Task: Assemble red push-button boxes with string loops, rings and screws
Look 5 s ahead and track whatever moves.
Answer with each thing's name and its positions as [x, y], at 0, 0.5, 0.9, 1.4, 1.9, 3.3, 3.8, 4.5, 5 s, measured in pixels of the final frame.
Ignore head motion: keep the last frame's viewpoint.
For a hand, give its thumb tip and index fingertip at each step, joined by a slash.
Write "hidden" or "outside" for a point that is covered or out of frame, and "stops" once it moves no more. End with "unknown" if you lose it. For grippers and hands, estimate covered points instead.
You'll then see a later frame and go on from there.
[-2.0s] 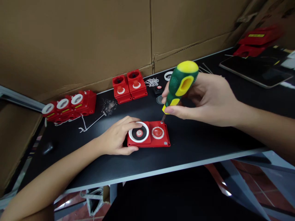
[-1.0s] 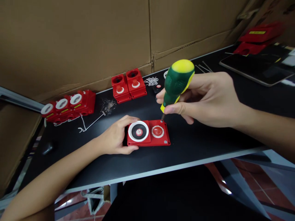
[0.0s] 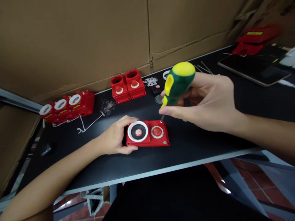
green and yellow screwdriver: [175, 88] [168, 85] [177, 84] [171, 86] [181, 88] [173, 81] [187, 85] [181, 81] [184, 81]
right hand: [154, 121]/[167, 102] [159, 108]/[151, 91] [155, 113]/[163, 100] [159, 113]/[162, 100] [163, 117]/[161, 108] [159, 111]/[162, 92] [159, 118]/[167, 105] [167, 111]/[164, 100] [157, 119]/[165, 95]

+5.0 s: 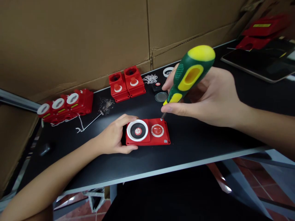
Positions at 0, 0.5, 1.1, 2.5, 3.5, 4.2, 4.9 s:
green and yellow screwdriver: [185, 78] [181, 75] [173, 73] [167, 73] [199, 55] [185, 62] [185, 64]
right hand: [157, 119]/[165, 93] [169, 108]/[165, 94] [160, 111]/[171, 84] [160, 114]/[160, 91] [179, 80]/[176, 68] [165, 82]/[171, 72] [167, 87]/[172, 73]

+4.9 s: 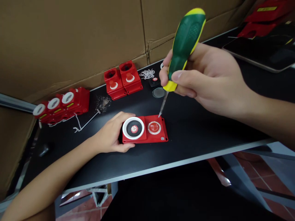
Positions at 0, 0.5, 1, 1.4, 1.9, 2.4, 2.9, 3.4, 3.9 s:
green and yellow screwdriver: [180, 55] [185, 47] [174, 98] [193, 66] [192, 73] [188, 73] [185, 73] [200, 44] [203, 65]
red push-button box with white ring: [145, 130] [145, 128] [145, 128] [145, 128] [145, 128] [145, 129] [145, 128] [145, 128] [143, 121]
small silver screw: [159, 116] [160, 115] [159, 113] hidden hidden hidden hidden [179, 88] hidden
clear round plastic disc: [134, 128] [134, 128] [134, 128] [134, 128] [134, 128] [134, 128] [134, 128] [134, 128] [132, 120]
left hand: [135, 148]/[137, 119] [136, 147]/[137, 118] [136, 148]/[136, 118] [136, 147]/[138, 118] [136, 147]/[137, 118] [136, 147]/[137, 118] [136, 146]/[137, 118] [136, 147]/[137, 118] [136, 137]/[133, 112]
right hand: [162, 82]/[167, 65] [169, 68]/[176, 56] [159, 111]/[166, 111] [186, 84]/[198, 75] [185, 86]/[198, 79] [181, 84]/[188, 80] [176, 81]/[185, 77] [165, 55]/[177, 53] [203, 67]/[181, 80]

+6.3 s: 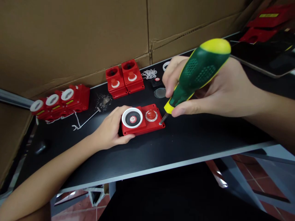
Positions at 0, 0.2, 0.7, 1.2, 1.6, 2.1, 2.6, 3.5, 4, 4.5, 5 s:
green and yellow screwdriver: [190, 80] [194, 81] [187, 79] [181, 89] [190, 85] [189, 87] [181, 90] [179, 81] [190, 82] [188, 81] [195, 77]
right hand: [165, 120]/[171, 100] [164, 125]/[173, 103] [160, 120]/[162, 96] [168, 120]/[160, 104] [163, 129]/[168, 103] [164, 135]/[173, 109] [167, 124]/[155, 105] [161, 121]/[165, 96] [170, 127]/[163, 112] [162, 128]/[170, 99] [173, 117]/[168, 107]

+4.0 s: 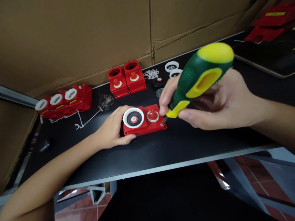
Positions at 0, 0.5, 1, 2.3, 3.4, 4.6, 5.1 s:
green and yellow screwdriver: [193, 82] [191, 81] [197, 77] [198, 74] [197, 70] hidden [168, 121]
left hand: [137, 138]/[136, 112] [137, 138]/[137, 111] [138, 138]/[136, 110] [137, 138]/[136, 111] [137, 138]/[136, 112] [137, 132]/[138, 111] [136, 134]/[135, 110]
right hand: [172, 127]/[165, 112] [164, 128]/[172, 99] [175, 117]/[170, 107] [166, 124]/[167, 108] [159, 123]/[159, 115] unknown

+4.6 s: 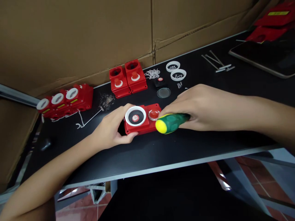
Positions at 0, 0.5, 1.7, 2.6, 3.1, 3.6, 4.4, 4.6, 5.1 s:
green and yellow screwdriver: hidden [169, 121] [170, 118] [167, 126] [171, 119] [202, 63] [187, 73] [207, 55] [212, 77]
red push-button box with white ring: [146, 120] [144, 120] [141, 122] [140, 119] [141, 121] [143, 125] stops
clear round plastic disc: [136, 116] [134, 118] [130, 115] hidden hidden [148, 109] stops
left hand: [138, 132]/[138, 110] [137, 134]/[135, 110] [132, 134]/[134, 108] [133, 132]/[133, 107] [134, 133]/[134, 106] [134, 140]/[137, 110] [136, 143]/[137, 115] [137, 144]/[137, 116] [138, 143]/[136, 112]

